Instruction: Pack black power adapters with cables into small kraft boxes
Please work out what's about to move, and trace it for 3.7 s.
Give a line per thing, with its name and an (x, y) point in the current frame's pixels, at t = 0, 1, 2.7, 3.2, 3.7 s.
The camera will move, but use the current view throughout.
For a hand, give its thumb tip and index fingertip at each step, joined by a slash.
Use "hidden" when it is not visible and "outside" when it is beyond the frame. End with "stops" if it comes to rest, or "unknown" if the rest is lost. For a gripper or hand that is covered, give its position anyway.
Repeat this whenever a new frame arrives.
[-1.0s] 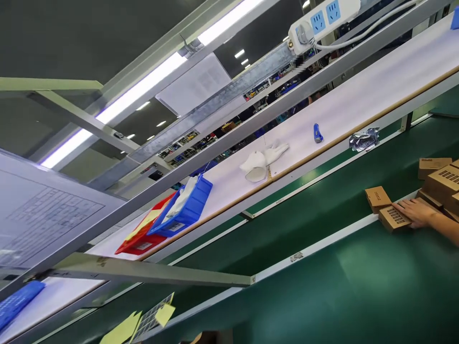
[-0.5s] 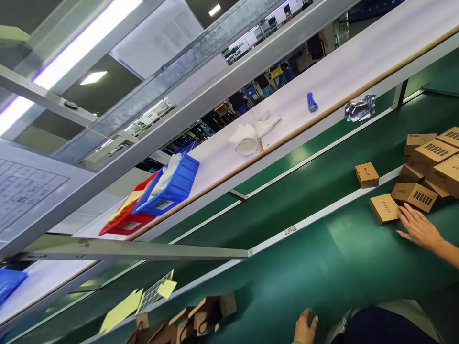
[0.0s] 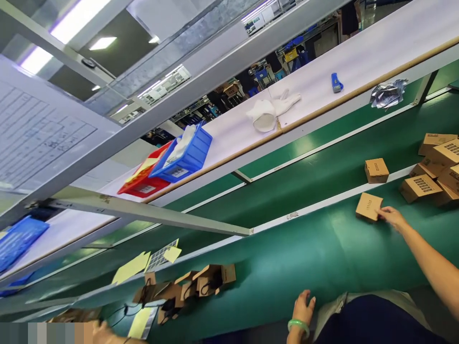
small kraft box with black adapter: (369, 206) (325, 234) (331, 250) (332, 250) (332, 254)
left hand: (312, 298)/(312, 291) (326, 241)/(328, 243) (315, 235)/(307, 238) (336, 254)/(320, 250) (323, 260)/(324, 261)
right hand: (374, 206)/(378, 210) (329, 234)/(333, 239) (344, 256)/(350, 252) (342, 247)/(344, 246) (343, 251)/(342, 244)

